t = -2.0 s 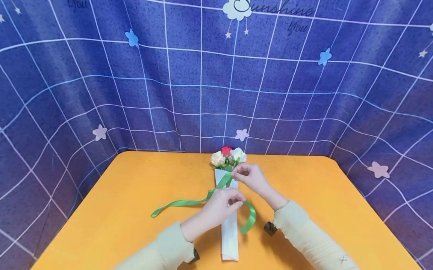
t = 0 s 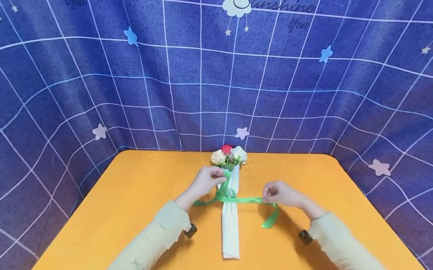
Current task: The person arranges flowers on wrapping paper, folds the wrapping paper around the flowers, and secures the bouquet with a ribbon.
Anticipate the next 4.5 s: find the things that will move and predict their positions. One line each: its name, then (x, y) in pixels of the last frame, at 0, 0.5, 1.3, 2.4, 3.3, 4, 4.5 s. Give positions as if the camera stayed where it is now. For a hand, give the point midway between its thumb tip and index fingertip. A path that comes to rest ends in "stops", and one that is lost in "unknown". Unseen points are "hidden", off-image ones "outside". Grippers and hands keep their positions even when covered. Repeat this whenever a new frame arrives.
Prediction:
left hand: (222, 178) (221, 179) (223, 179) (222, 179) (221, 180) (214, 189) (212, 190)
right hand: (259, 201) (279, 199) (245, 192) (226, 198) (227, 194) (241, 190) (248, 194)

